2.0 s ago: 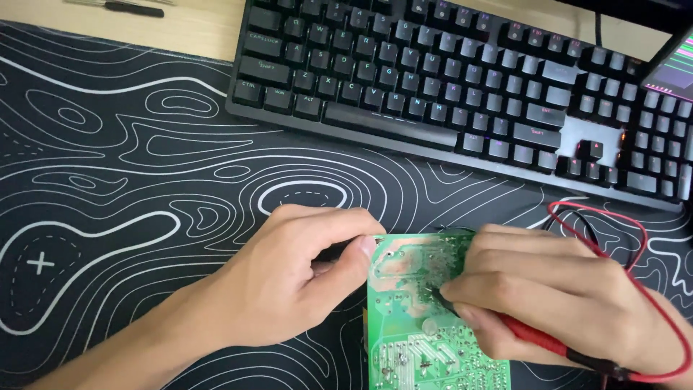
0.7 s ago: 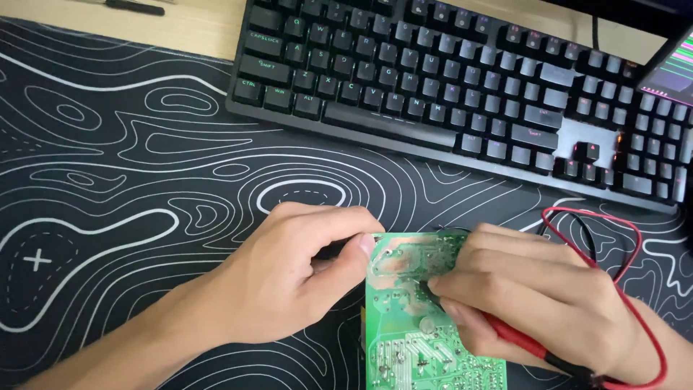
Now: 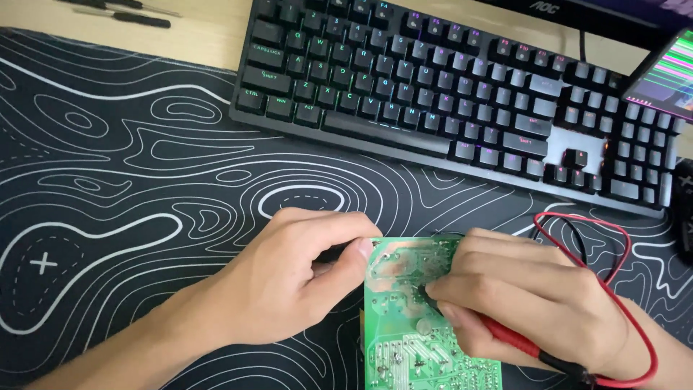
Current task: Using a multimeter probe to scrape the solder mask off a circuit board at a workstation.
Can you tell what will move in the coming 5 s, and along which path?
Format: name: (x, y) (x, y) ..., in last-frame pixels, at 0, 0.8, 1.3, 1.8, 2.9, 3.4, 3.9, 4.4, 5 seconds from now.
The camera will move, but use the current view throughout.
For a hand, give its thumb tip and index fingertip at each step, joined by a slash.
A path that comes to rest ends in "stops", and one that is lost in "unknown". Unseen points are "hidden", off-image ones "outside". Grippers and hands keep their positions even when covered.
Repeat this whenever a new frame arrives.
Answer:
red multimeter probe: (501, 331) (507, 325) (508, 322) (501, 335) (501, 323) (501, 324) (498, 327) (540, 332) (533, 338)
left hand: (370, 244)/(352, 275) (371, 243)/(355, 277) (372, 242)/(356, 276) (372, 245)/(352, 273) (371, 246)/(352, 277) (369, 246)/(354, 274) (369, 247)/(357, 273) (375, 247)/(363, 276) (373, 246)/(368, 273)
right hand: (440, 280)/(432, 303) (442, 285)/(430, 296) (443, 286)/(431, 293) (440, 307)/(426, 306) (438, 296)/(427, 291) (437, 294)/(429, 294) (434, 289)/(423, 291) (474, 304)/(466, 322) (471, 291)/(460, 307)

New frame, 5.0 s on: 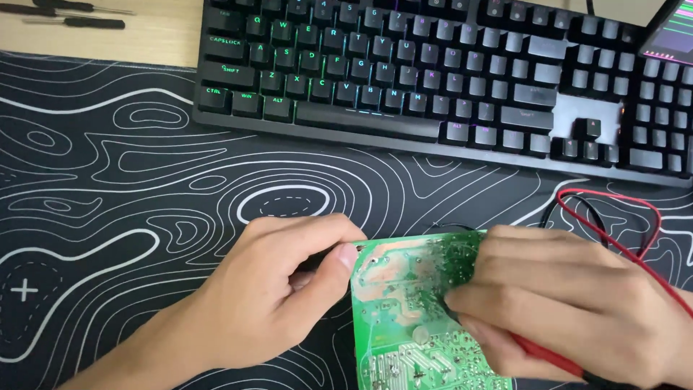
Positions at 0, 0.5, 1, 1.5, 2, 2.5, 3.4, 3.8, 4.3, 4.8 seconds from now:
green circuit board: (428, 321) (426, 322) (424, 321) (420, 320) (420, 321) (421, 321) (420, 323) (414, 319) (423, 323) (423, 328)
red multimeter probe: (533, 348) (528, 355) (521, 355) (523, 354) (517, 362) (518, 363) (516, 357) (513, 358) (524, 361) (544, 322)
left hand: (352, 250)/(352, 278) (350, 250)/(348, 281) (351, 249)/(349, 277) (348, 245)/(346, 276) (349, 248)/(348, 277) (349, 245)/(348, 277) (349, 244)/(350, 275) (349, 233)/(344, 269) (348, 245)/(344, 282) (343, 253)/(339, 288)
right hand: (460, 297)/(451, 313) (462, 300)/(456, 323) (455, 290)/(450, 323) (452, 306)/(456, 319) (455, 287)/(449, 319) (454, 297)/(454, 320) (454, 312)/(447, 319) (445, 302)/(444, 310) (464, 315)/(454, 311) (467, 331)/(451, 310)

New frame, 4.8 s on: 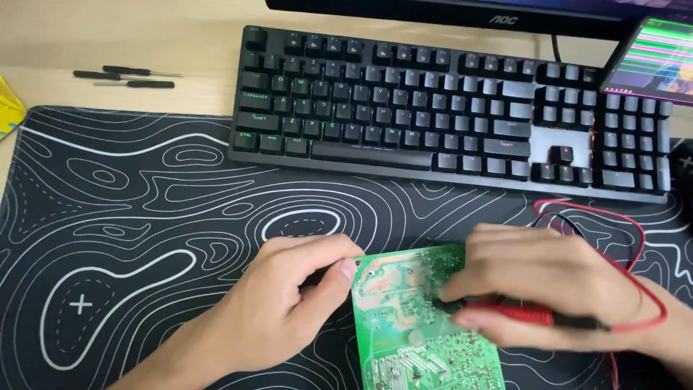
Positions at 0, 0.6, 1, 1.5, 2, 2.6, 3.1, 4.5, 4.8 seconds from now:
red multimeter probe: (518, 313) (509, 248) (495, 246) (491, 246) (490, 248) (492, 253) (495, 249) (512, 238) (512, 239)
right hand: (455, 322)/(444, 309) (483, 267)/(457, 246) (466, 268)/(454, 251) (461, 263)/(449, 252) (461, 267)/(449, 253) (457, 268)/(446, 264) (463, 268)/(452, 264) (473, 256)/(468, 246) (471, 257)/(469, 249)

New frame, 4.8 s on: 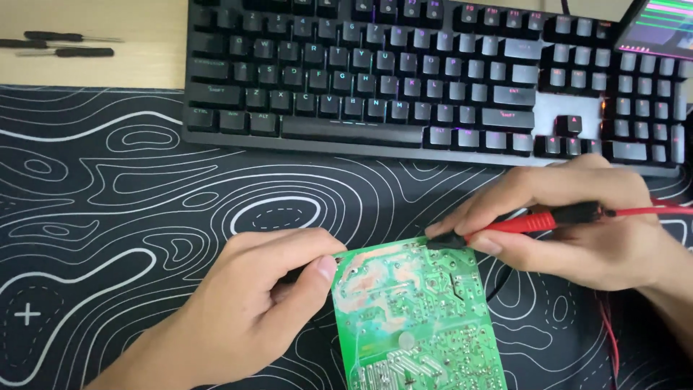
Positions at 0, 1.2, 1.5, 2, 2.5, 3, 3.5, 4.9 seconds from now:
right hand: (469, 247)/(466, 237) (469, 246)/(462, 239) (467, 236)/(460, 240) (466, 243)/(452, 225) (466, 248)/(454, 235) (469, 240)/(468, 239) (464, 249)/(454, 239) (462, 255)/(456, 242)

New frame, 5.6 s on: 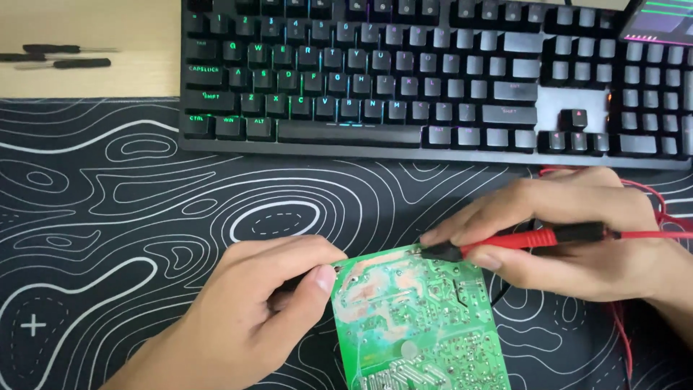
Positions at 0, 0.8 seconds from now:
red multimeter probe: (516, 241) (530, 230)
right hand: (472, 265)/(456, 242) (479, 252)/(479, 248)

